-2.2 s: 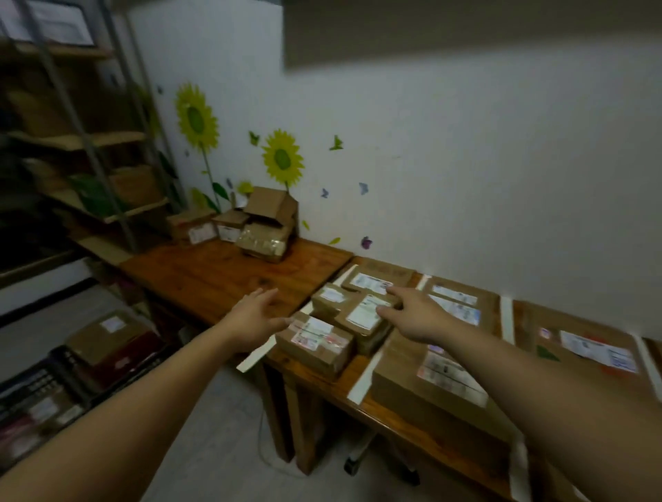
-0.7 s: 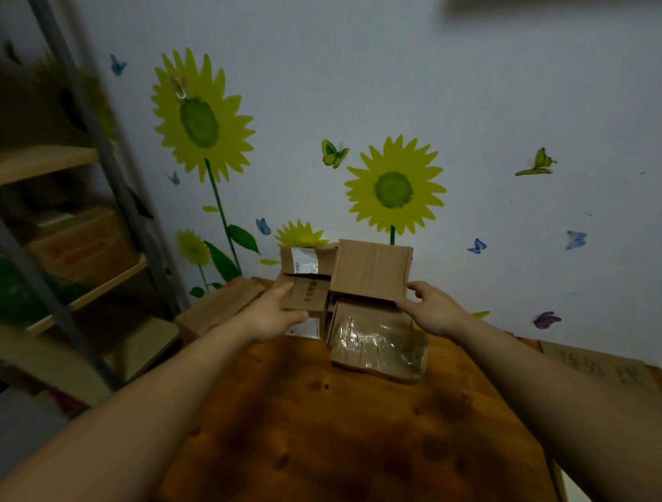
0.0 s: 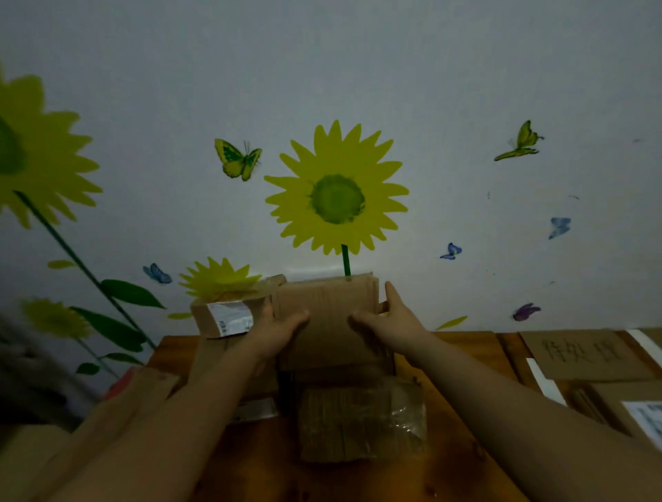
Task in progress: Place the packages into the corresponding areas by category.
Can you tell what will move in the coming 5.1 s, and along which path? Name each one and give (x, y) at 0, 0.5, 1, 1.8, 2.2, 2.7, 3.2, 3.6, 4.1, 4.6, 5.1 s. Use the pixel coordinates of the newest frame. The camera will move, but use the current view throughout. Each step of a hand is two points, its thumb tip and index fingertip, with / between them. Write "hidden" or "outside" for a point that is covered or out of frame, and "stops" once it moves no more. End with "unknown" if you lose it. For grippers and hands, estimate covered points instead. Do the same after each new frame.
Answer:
cardboard box with white label and red-blue sticker: (327, 322) (305, 317) (321, 383) hidden hidden outside outside outside outside outside outside
left hand: (308, 308)/(283, 296) (237, 338)/(235, 310) (207, 454)/(214, 390) unknown
right hand: (350, 309)/(386, 279) (352, 349)/(361, 310) outside/(416, 490) unknown

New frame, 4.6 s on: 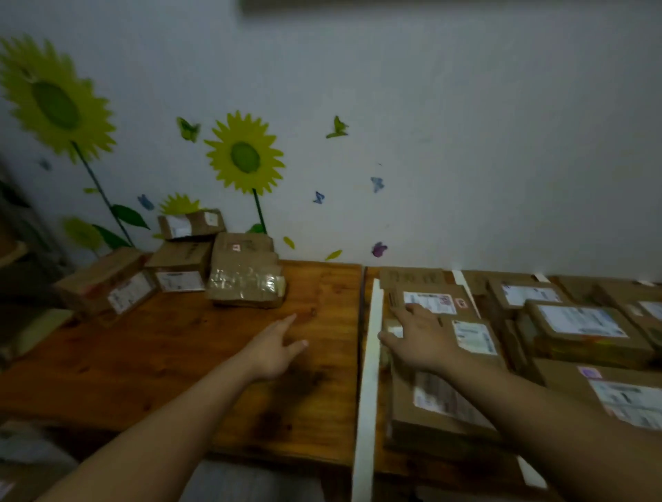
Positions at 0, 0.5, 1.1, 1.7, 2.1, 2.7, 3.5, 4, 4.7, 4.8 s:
tape-wrapped box with yellowish label: (246, 286) (246, 286) (239, 285) (232, 279) (196, 258) (143, 224) outside outside (657, 383) (649, 377)
left hand: (307, 340)/(293, 313) (145, 274)/(141, 257) (205, 260)/(203, 257) (200, 254)/(204, 267) (144, 255)/(153, 238) (90, 240)/(77, 202) (469, 489)/(469, 395) (637, 447)/(606, 381) (620, 383)/(603, 356) (615, 378)/(594, 352)
right hand: (376, 328)/(388, 304) (229, 277)/(253, 263) (254, 265)/(274, 263) (249, 255)/(255, 263) (206, 255)/(231, 246) (164, 261)/(189, 211) outside outside outside outside

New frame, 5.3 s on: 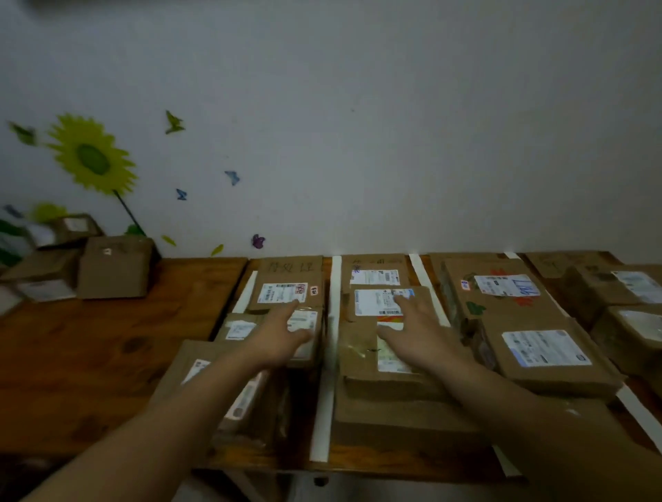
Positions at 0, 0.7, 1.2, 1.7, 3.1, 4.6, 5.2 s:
flat cardboard box with barcode label and handwriting: (112, 275) (112, 275) (112, 275) (110, 279) (65, 254) outside outside
left hand: (314, 324)/(302, 292) outside outside (33, 262)/(43, 252) outside outside/(121, 440) (493, 457)/(541, 431)
right hand: (374, 322)/(389, 290) (18, 329)/(63, 288) (30, 284)/(57, 264) (84, 262)/(114, 250) (44, 255)/(68, 242) outside outside

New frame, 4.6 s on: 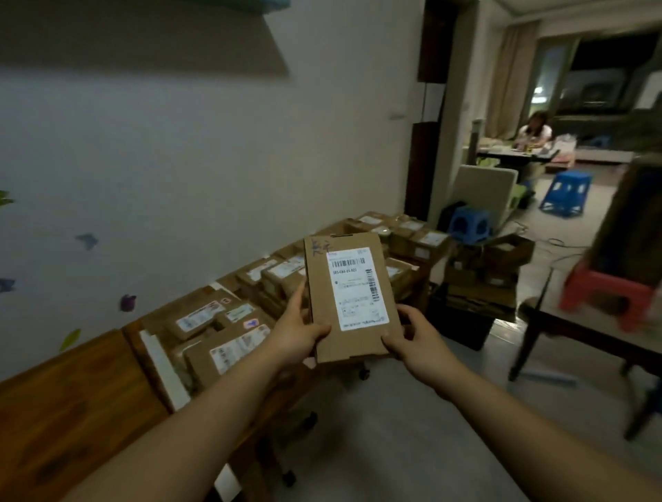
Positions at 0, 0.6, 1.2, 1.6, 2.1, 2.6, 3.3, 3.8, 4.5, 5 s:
flat cardboard box with barcode label and handwriting: (350, 296) (418, 253) (410, 240) (404, 257) (398, 262) stops
left hand: (329, 323)/(305, 273) (387, 244)/(391, 231) (401, 247)/(382, 240) (407, 267)/(387, 262) (402, 273)/(379, 262) (348, 280)/(315, 275) outside outside outside outside
right hand: (380, 330)/(388, 302) (444, 234)/(462, 213) (432, 229)/(432, 225) (419, 248)/(416, 246) (413, 256)/(401, 249) (359, 250)/(342, 246) (136, 369)/(124, 362) outside outside outside

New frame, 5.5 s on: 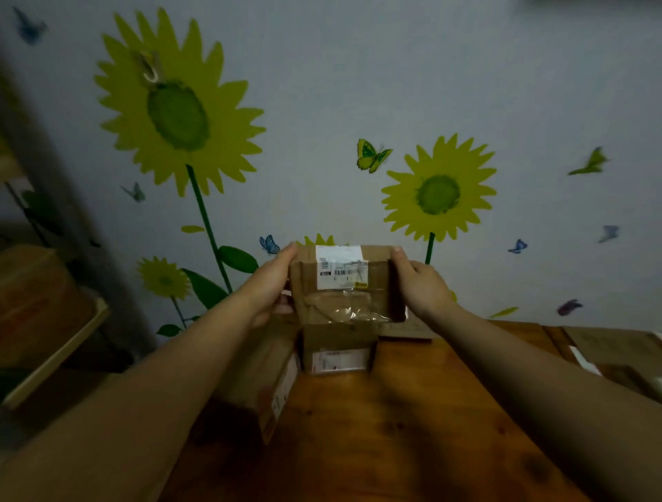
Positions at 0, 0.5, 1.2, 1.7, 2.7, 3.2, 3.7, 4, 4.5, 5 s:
small crumpled box with wraparound label: (346, 283) (501, 312) hidden hidden hidden outside outside outside outside outside
left hand: (298, 242)/(320, 263) (411, 328)/(415, 275) outside outside outside outside outside outside outside outside
right hand: (395, 244)/(385, 275) (577, 347)/(604, 311) unknown

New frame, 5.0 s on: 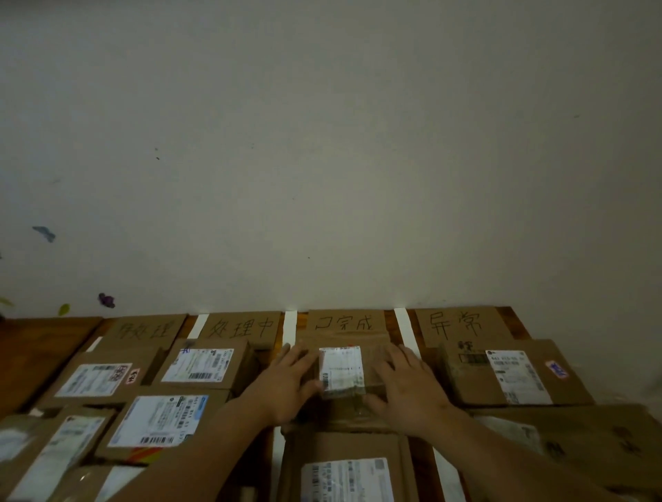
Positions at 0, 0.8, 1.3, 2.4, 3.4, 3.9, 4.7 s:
left hand: (321, 377)/(319, 340) outside outside outside outside outside outside
right hand: (361, 390)/(367, 351) outside outside outside outside outside outside

